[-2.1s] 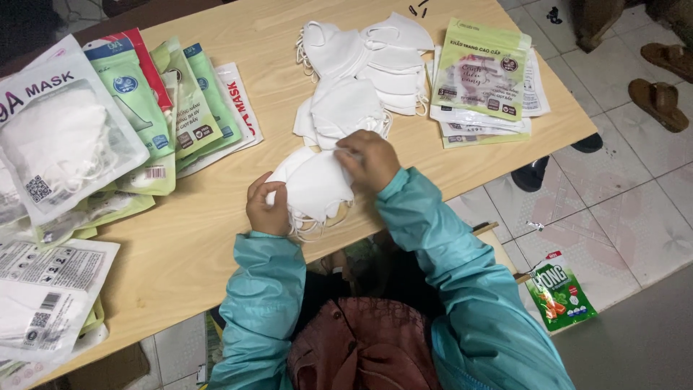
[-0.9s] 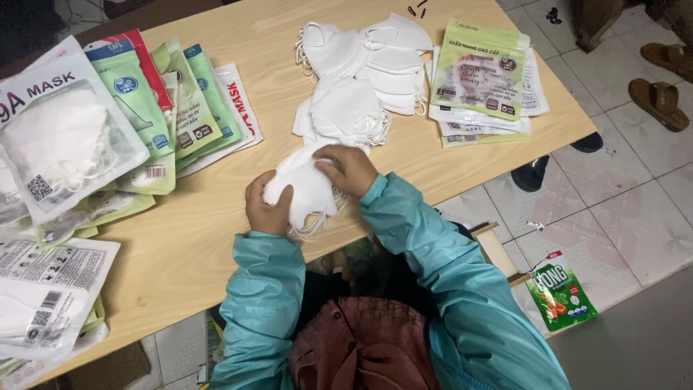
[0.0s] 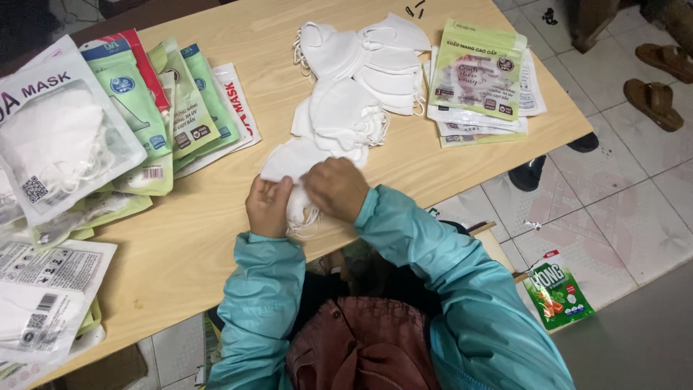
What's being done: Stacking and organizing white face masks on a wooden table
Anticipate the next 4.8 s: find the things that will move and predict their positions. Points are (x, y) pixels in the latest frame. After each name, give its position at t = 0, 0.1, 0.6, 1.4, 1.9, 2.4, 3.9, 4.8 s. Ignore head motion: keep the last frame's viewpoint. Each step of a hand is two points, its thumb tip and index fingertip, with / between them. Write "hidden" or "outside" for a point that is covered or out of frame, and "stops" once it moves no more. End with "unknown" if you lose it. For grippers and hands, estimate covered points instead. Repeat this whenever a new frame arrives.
white face mask: hidden hidden (340, 106) (332, 120) hidden hidden hidden hidden
left hand: (290, 179)/(276, 166) (280, 182)/(270, 169) (276, 188)/(262, 166) (282, 183)/(276, 174) (280, 187)/(250, 167) (284, 186)/(282, 178) (285, 187)/(272, 172) (287, 187)/(280, 178)
right hand: (305, 188)/(304, 181) (301, 185)/(300, 176) (353, 126)/(351, 119) (336, 147)/(334, 140) (339, 139)/(335, 122) (347, 125)/(347, 117) (317, 164)/(321, 152) (322, 173)/(322, 167)

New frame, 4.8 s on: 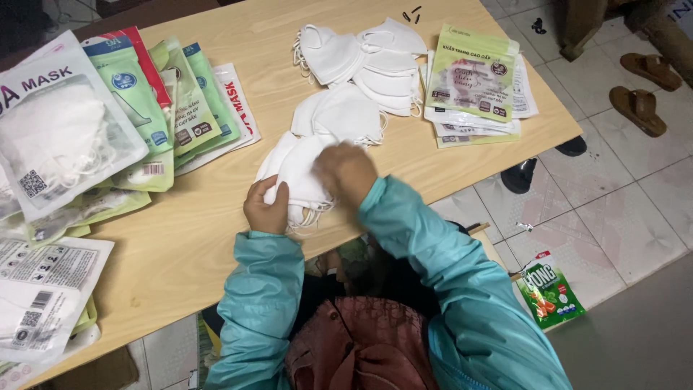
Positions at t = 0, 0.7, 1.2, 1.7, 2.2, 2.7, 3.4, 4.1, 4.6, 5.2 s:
white face mask: (349, 113) (306, 166) hidden hidden hidden hidden hidden hidden hidden hidden
white face mask: hidden (345, 111) (343, 111) (311, 155) hidden hidden hidden hidden hidden hidden
white face mask: hidden hidden hidden hidden hidden hidden (339, 110) (307, 155) hidden hidden
white face mask: hidden hidden hidden hidden hidden hidden hidden hidden (344, 131) (304, 166)
left hand: (284, 185)/(278, 177) (277, 177)/(283, 175) (283, 183)/(278, 175) (283, 179)/(282, 176) (282, 184)/(276, 175) (282, 185)/(281, 173) (285, 186)/(278, 175) (281, 182)/(282, 177) (283, 185)/(278, 180) (267, 181)/(278, 181)
right hand: (320, 172)/(319, 165) (321, 183)/(316, 173) (357, 139)/(355, 129) (328, 180)/(327, 174) (356, 136)/(354, 131) (356, 135)/(355, 129) (340, 144)/(340, 128) (330, 176)/(327, 169) (359, 170)/(350, 145) (329, 179)/(324, 178)

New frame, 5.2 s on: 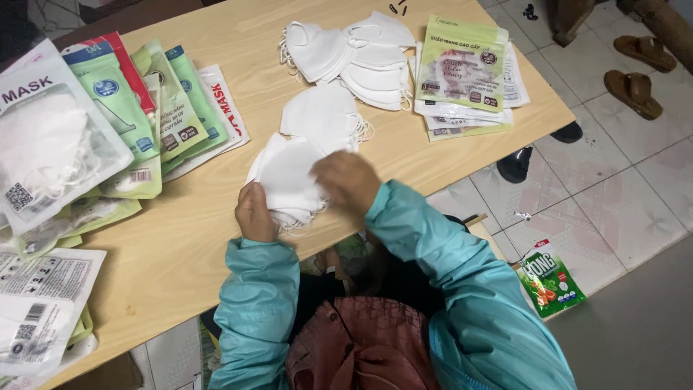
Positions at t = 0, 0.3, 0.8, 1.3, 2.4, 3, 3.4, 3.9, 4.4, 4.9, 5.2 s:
stack of white face masks: (286, 182) (290, 179) (286, 178) (268, 148) (292, 138) (295, 140) (296, 144) (297, 144) (307, 128) (285, 138) (292, 144)
white face mask: hidden hidden hidden hidden hidden (344, 104) (351, 100) (351, 95) (301, 118) hidden hidden
white face mask: hidden hidden hidden hidden hidden hidden hidden hidden (361, 105) (362, 100) (358, 85)
left hand: (257, 185)/(269, 184) (267, 187)/(263, 186) (255, 185)/(251, 183) (248, 150)/(234, 149) (274, 144)/(247, 126) (278, 149)/(275, 134) (279, 153)/(276, 138) (277, 152)/(278, 138) (285, 146)/(287, 131) (271, 152)/(262, 131) (274, 155)/(273, 139)
right hand: (318, 180)/(314, 179) (327, 163)/(319, 154) (318, 166)/(324, 143) (322, 129)/(327, 102) (326, 126)/(334, 102) (337, 127)/(337, 121) (352, 127)/(347, 120) (347, 126)/(333, 105) (268, 148)/(268, 149) (336, 116)/(329, 111) (343, 105)/(336, 92)

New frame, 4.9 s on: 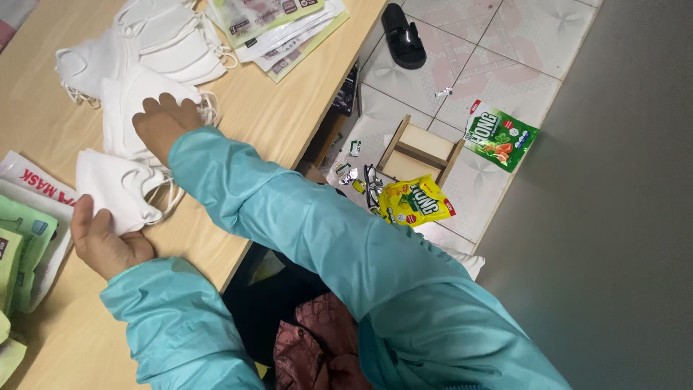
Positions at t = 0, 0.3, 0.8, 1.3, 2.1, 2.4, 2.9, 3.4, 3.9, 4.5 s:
stack of white face masks: (117, 190) (125, 192) (143, 199) (129, 188) (153, 188) (148, 189) stops
white face mask: (149, 100) (115, 89) (127, 184) hidden hidden hidden hidden hidden hidden hidden
white face mask: hidden hidden hidden hidden (155, 95) (150, 103) (126, 93) hidden hidden hidden
left hand: (109, 215)/(84, 200) (111, 216)/(98, 201) (120, 201)/(101, 192) (111, 215)/(95, 201) (131, 201)/(117, 193) (122, 207)/(107, 199) (124, 207)/(112, 195) (125, 195)/(114, 192) (116, 206)/(105, 201) (116, 208)/(105, 202)
right hand: (157, 131)/(147, 130) (146, 116)/(127, 107) (105, 179)/(103, 169) (171, 135)/(158, 119) (132, 144)/(122, 132) (178, 128)/(166, 119) (142, 103)/(143, 106) (127, 151)/(116, 146) (173, 142)/(162, 119) (162, 143)/(157, 116)

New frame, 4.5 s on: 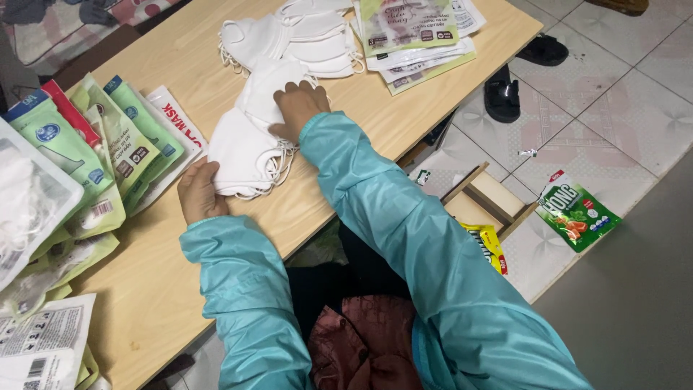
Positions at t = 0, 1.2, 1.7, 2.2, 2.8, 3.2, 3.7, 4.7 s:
white face mask: hidden (273, 86) (251, 76) hidden hidden hidden hidden hidden
white face mask: hidden hidden hidden (270, 87) (248, 84) (250, 112) (258, 111) (257, 115)
left hand: (216, 165)/(210, 157) (209, 161)/(206, 161) (206, 166)/(202, 175) (215, 155)/(214, 162) (206, 155)/(203, 159) (192, 143)/(201, 157) (216, 138)/(184, 142) (221, 157)/(199, 145)
right hand: (274, 124)/(278, 101) (276, 121)/(270, 99) (261, 98)/(266, 98) (282, 118)/(279, 102) (260, 107)/(257, 101) (241, 134)/(241, 130) (241, 132)/(247, 132) (261, 127)/(267, 122)

